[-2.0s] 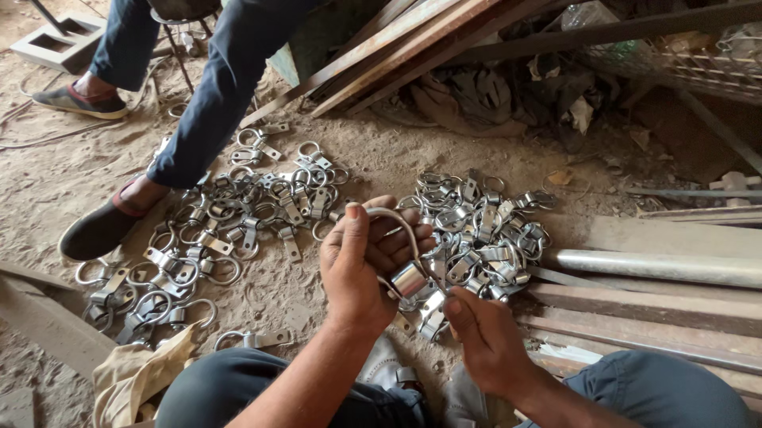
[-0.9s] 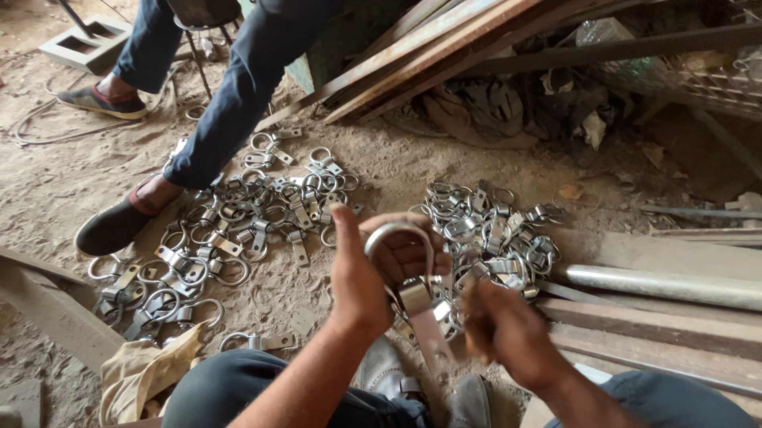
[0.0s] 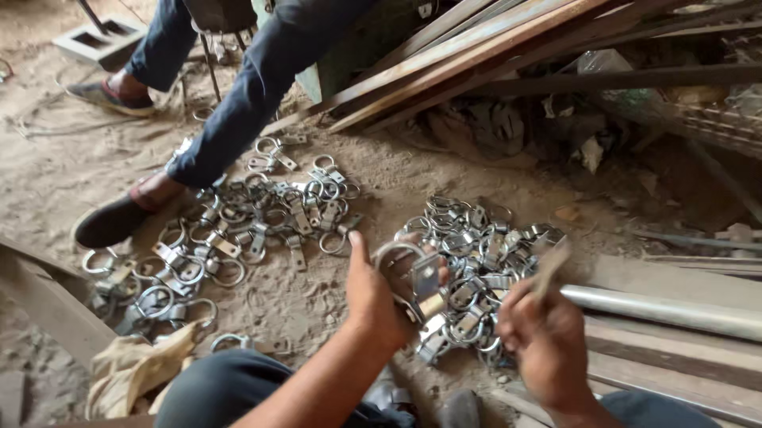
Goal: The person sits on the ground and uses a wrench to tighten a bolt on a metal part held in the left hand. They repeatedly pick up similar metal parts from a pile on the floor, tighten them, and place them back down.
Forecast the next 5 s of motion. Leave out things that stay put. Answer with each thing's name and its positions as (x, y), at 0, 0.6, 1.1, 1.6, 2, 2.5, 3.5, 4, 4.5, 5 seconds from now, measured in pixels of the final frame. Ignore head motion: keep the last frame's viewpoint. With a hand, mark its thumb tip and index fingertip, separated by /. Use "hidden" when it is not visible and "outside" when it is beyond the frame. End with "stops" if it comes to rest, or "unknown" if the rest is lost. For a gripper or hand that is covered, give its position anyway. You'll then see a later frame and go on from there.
shiny metal ring shackle with hinged plate: (410, 281) (430, 303) (436, 296) (441, 289) (402, 266) (401, 266) (403, 266) (405, 273) (441, 275) (440, 280)
open-ended steel wrench: (543, 283) (495, 317) (496, 316) (506, 318) (486, 351) (544, 389) (515, 278) (522, 283) (531, 289) (498, 314)
left hand: (350, 235)/(418, 236) (380, 246)/(438, 259) (402, 241)/(461, 266) (424, 241)/(461, 268) (349, 217)/(410, 226) (347, 209)/(412, 221) (351, 209)/(417, 229) (344, 221)/(418, 229) (438, 243)/(461, 262) (437, 269)/(455, 263)
right hand: (533, 297)/(512, 315) (495, 331)/(473, 347) (497, 327)/(477, 350) (504, 323)/(480, 339) (480, 361)/(474, 367) (478, 343)/(465, 345) (523, 288)/(505, 308) (499, 335)/(487, 328) (530, 308)/(503, 309) (502, 329)/(483, 286)

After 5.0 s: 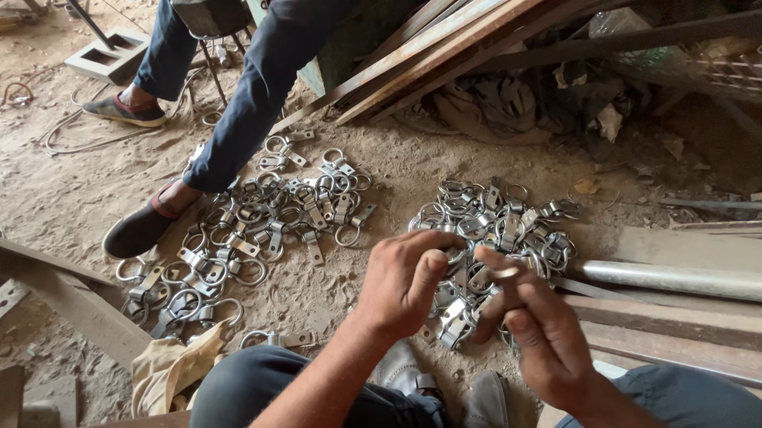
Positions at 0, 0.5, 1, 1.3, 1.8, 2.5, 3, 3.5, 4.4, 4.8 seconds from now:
shiny metal ring shackle with hinged plate: (445, 262) (430, 244) (402, 248) (391, 244) (415, 259) (421, 264) (424, 267) (423, 271) (427, 271) (407, 259)
open-ended steel wrench: (510, 291) (484, 284) (468, 284) (475, 287) (467, 295) (471, 300) (469, 303) (469, 306) (490, 297) (511, 274)
left hand: (439, 251)/(461, 242) (409, 230)/(443, 229) (344, 189)/(405, 197) (330, 192)/(393, 196) (390, 205)/(418, 206) (394, 206)/(426, 210) (395, 206)/(418, 213) (398, 211)/(418, 218) (394, 216)/(419, 215) (330, 202)/(421, 204)
right hand: (514, 306)/(492, 264) (488, 308)/(465, 316) (482, 302)/(469, 288) (483, 298)/(474, 283) (476, 309)/(461, 293) (480, 308)/(465, 302) (480, 312)/(463, 306) (479, 317)/(462, 313) (497, 312)/(478, 315) (530, 281)/(500, 305)

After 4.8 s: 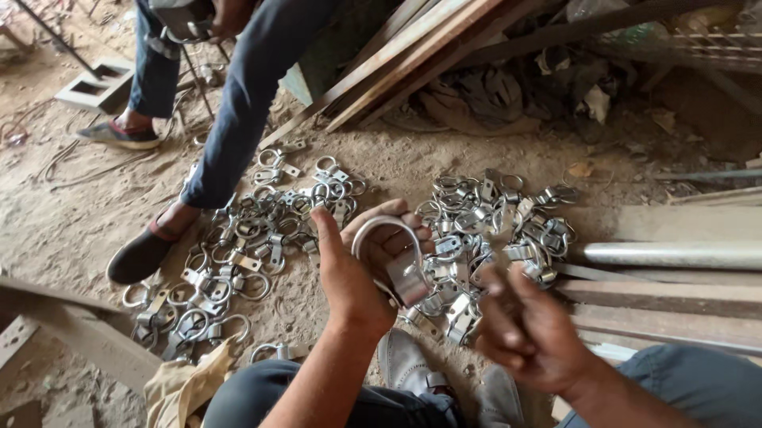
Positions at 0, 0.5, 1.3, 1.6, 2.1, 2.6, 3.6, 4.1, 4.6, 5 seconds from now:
shiny metal ring shackle with hinged plate: (394, 259) (407, 259) (409, 264) (382, 250) (387, 255) (401, 268) (414, 281) (398, 269) (407, 272) (433, 302)
open-ended steel wrench: (500, 264) (513, 253) (469, 317) (500, 264) (494, 282) (481, 263) (470, 313) (497, 265) (503, 254) (524, 242)
left hand: (312, 211)/(403, 204) (378, 232)/(426, 227) (400, 267)/(431, 232) (318, 223)/(405, 215) (304, 203)/(392, 201) (319, 210)/(408, 213) (396, 277)/(436, 233) (312, 211)/(411, 223) (335, 218)/(425, 230) (431, 340)/(464, 268)
right hand: (519, 269)/(492, 296) (519, 270)/(486, 281) (493, 319)/(486, 310) (507, 289)/(494, 274) (506, 305)/(493, 299) (488, 281)/(468, 291) (468, 322)/(470, 327) (496, 274)/(494, 285) (511, 267)/(501, 293) (528, 248)/(512, 271)

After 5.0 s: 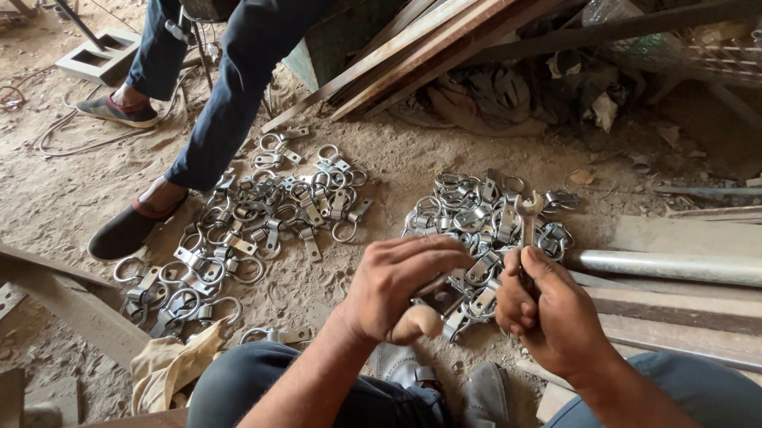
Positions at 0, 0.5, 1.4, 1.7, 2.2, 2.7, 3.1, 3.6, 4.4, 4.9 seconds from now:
shiny metal ring shackle with hinged plate: (436, 291) (415, 269) (385, 244) (410, 258) (396, 244) (389, 237) (398, 260) (388, 249) (397, 256) (414, 255)
open-ended steel wrench: (527, 240) (509, 282) (489, 289) (481, 263) (500, 244) (497, 254) (470, 296) (493, 271) (525, 235) (524, 229)
left hand: (434, 327)/(467, 260) (399, 296)/(438, 233) (294, 192)/(393, 193) (329, 193)/(424, 208) (350, 233)/(426, 213) (354, 234)/(405, 200) (400, 246)/(429, 217) (307, 197)/(395, 198) (347, 217)/(424, 219) (387, 235)/(430, 223)
right hand: (531, 246)/(514, 268) (519, 309)/(518, 323) (498, 300)/(492, 287) (489, 287)/(453, 275) (512, 264)/(494, 284) (508, 275)/(482, 269) (480, 317)/(462, 298) (545, 337)/(533, 323) (528, 253)/(515, 273) (516, 260)/(497, 280)

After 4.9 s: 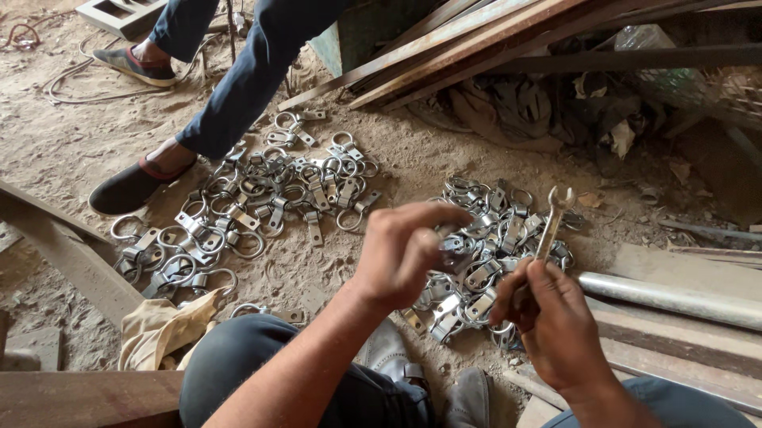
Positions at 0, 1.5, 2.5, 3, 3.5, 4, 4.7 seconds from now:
shiny metal ring shackle with hinged plate: (445, 247) (432, 251) (427, 241) (415, 233) (439, 254) (437, 254) (415, 245)
open-ended steel wrench: (548, 238) (511, 261) (482, 281) (502, 267) (522, 253) (544, 237) (535, 258)
left hand: (429, 223)/(461, 219) (360, 177)/(448, 198) (423, 266)/(451, 203) (341, 172)/(436, 185) (366, 183)/(456, 203) (382, 197)/(463, 213) (344, 181)/(429, 197)
right hand: (536, 267)/(514, 284) (513, 288)/(489, 287) (506, 300)/(498, 288) (641, 351)/(595, 332) (516, 282)/(493, 285) (542, 269)/(522, 286) (529, 278)/(513, 285)

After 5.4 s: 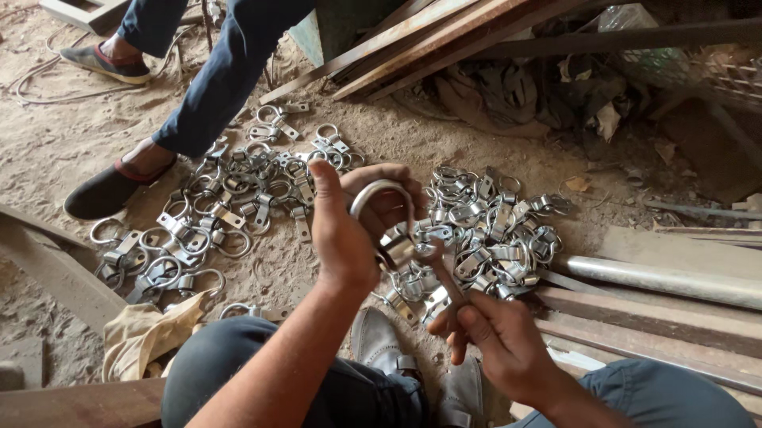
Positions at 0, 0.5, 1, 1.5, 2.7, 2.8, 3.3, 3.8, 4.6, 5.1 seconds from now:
shiny metal ring shackle with hinged plate: (387, 226) (391, 230) (414, 247) (401, 239) (408, 245) (406, 245) (404, 242) (401, 236) (413, 246) (401, 240)
open-ended steel wrench: (448, 282) (444, 281) (520, 230) (515, 237) (511, 254) (492, 262) (447, 276) (468, 302) (538, 227) hidden
left hand: (309, 168)/(403, 180) (312, 166)/(401, 174) (342, 178)/(435, 196) (326, 179)/(413, 186) (350, 178)/(424, 201) (345, 177)/(422, 197) (338, 177)/(416, 194) (330, 176)/(412, 191) (347, 178)/(430, 195) (322, 186)/(402, 186)
right hand: (463, 312)/(442, 330) (468, 312)/(467, 318) (526, 256)/(510, 277) (527, 283)/(508, 294) (510, 290)/(487, 307) (494, 294)/(475, 314) (458, 298)/(461, 309) (472, 315)/(475, 315) (527, 260)/(507, 276) (493, 320)/(486, 318)

